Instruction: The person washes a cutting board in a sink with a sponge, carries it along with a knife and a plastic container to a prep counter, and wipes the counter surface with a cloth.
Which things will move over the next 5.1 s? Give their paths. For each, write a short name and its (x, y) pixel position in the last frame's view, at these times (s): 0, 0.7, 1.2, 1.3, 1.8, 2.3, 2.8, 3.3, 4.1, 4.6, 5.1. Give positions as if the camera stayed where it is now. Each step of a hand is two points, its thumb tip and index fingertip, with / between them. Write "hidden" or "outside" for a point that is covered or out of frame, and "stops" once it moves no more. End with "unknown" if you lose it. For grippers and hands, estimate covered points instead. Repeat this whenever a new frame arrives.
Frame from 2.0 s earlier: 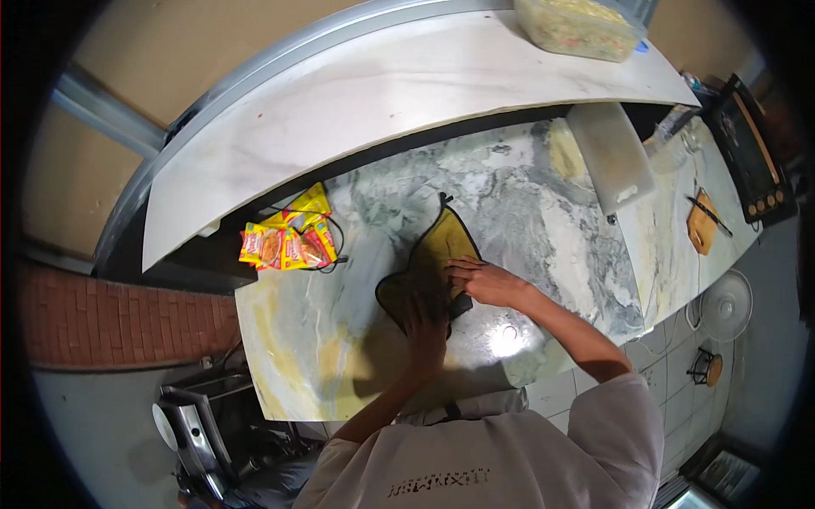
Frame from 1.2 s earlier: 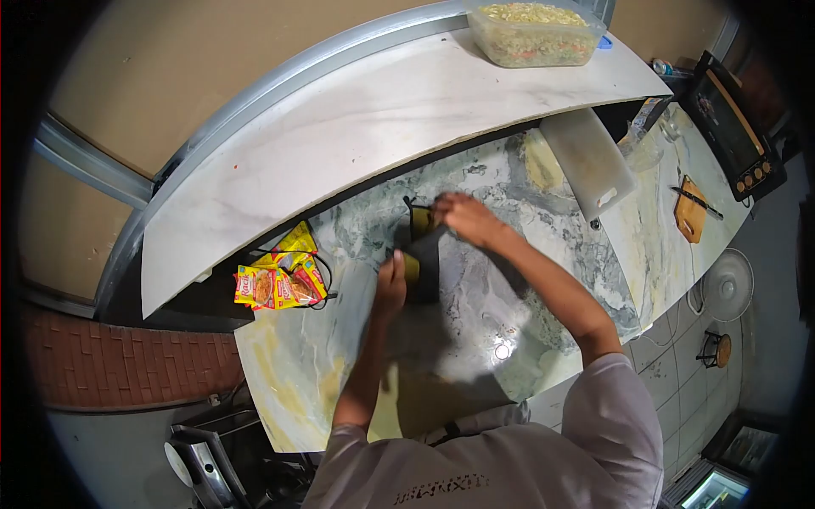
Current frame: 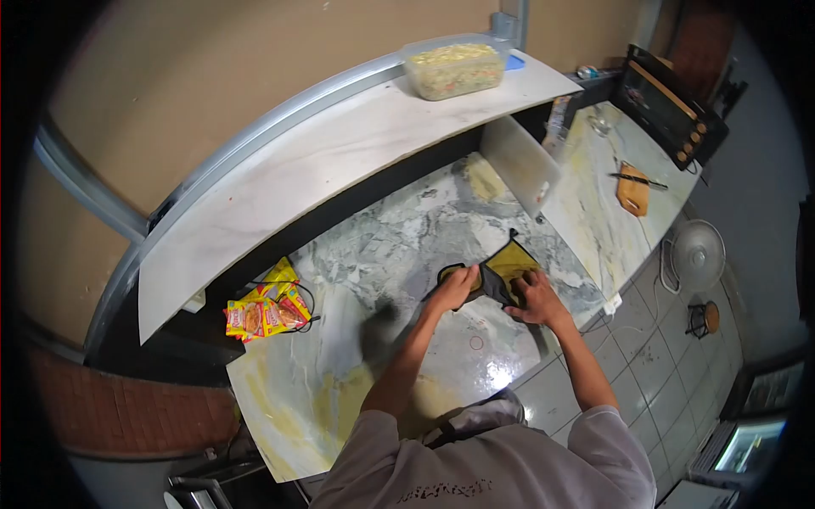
yellow and gray cloth with black trim: (498, 276) (502, 272) (544, 284) (548, 293) (572, 249) (587, 247) (560, 283) (462, 317) (340, 316) (368, 341) (359, 355)
left hand: (476, 267)/(473, 278) (492, 288)/(484, 267) (536, 291)/(529, 276) (538, 305)/(533, 288) (575, 259)/(564, 260) (584, 253)/(574, 245) (558, 291)/(556, 281) (453, 293)/(463, 298) (301, 302)/(328, 286) (350, 381)/(359, 368) (329, 364)/(346, 352)
right hand: (511, 308)/(519, 283) (516, 293)/(514, 262) (547, 322)/(559, 289) (545, 336)/(559, 305) (599, 265)/(593, 246) (607, 276)/(609, 254) (568, 315)/(579, 296) (468, 352)/(486, 335) (370, 301)/(375, 295) (385, 361)/(369, 358) (375, 324)/(371, 322)

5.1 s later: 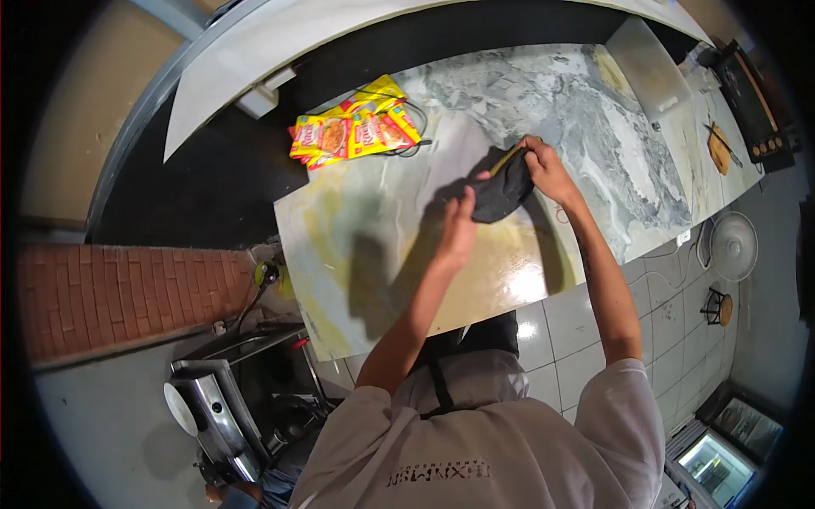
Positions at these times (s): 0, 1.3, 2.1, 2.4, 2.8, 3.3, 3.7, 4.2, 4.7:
yellow and gray cloth with black trim: (502, 186) (332, 203) (354, 269) (331, 283) (366, 281) (490, 239) (555, 202) (556, 185) (523, 142)
left hand: (469, 186)/(486, 179) (288, 238)/(292, 234) (361, 323)/(348, 313) (342, 334)/(336, 324) (394, 339)/(382, 318) (515, 284)/(509, 261) (578, 230)/(570, 209) (526, 176)/(535, 166) (465, 126)/(491, 120)
right hand: (527, 154)/(519, 151) (334, 230)/(319, 212) (366, 278)/(339, 275) (336, 296)/(320, 298) (379, 296)/(362, 301) (502, 243)/(486, 246) (559, 196)/(540, 194) (584, 173)/(573, 153) (587, 121)/(585, 102)

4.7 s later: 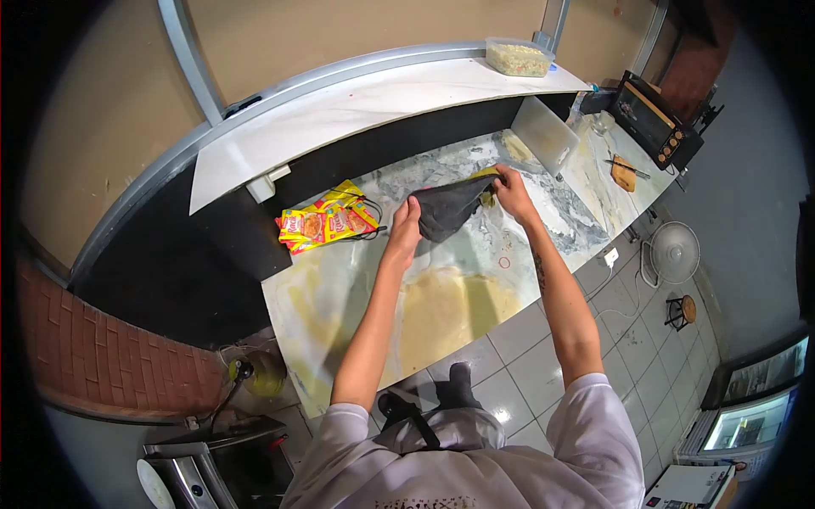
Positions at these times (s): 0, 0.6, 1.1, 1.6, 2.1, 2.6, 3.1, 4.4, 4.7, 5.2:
yellow and gray cloth with black trim: (450, 205) (329, 318) (314, 346) (313, 352) (332, 370) (397, 334) (466, 292) (505, 259) (516, 254) (535, 245)
left hand: (411, 195)/(427, 192) (280, 307)/(300, 315) (278, 371)/(290, 375) (305, 387)/(294, 367) (345, 408)/(326, 385) (400, 366)/(398, 337) (461, 306)/(467, 295) (514, 259)/(498, 222) unknown
right hand: (491, 183)/(488, 171) (351, 318)/(345, 310) (318, 353)/(316, 335) (314, 384)/(297, 366) (350, 399)/(330, 385) (413, 361)/(404, 336) (469, 315)/(487, 293) unknown

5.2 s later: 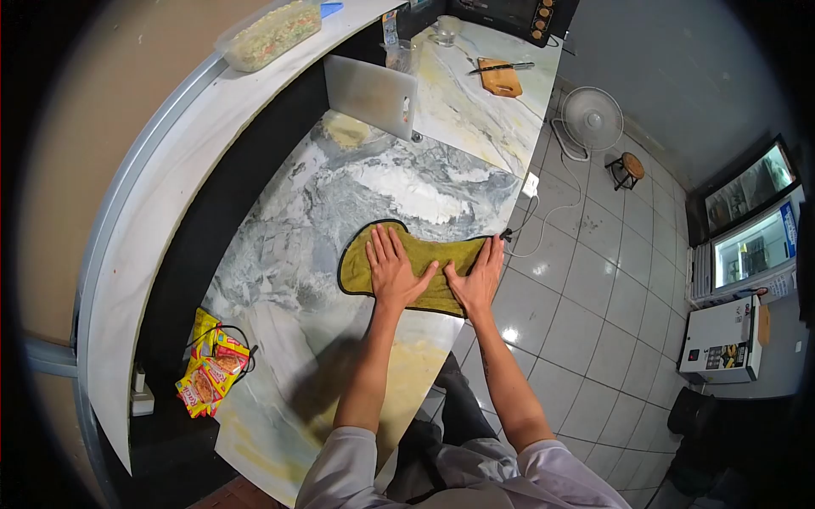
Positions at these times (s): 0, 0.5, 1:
yellow and gray cloth with black trim: (422, 267) (445, 223) (446, 217)
left hand: (434, 262)/(390, 228) (459, 219)/(417, 186) (462, 211)/(420, 181)
right hand: (453, 263)/(492, 238) (471, 223)/(501, 196) (473, 214)/(493, 188)

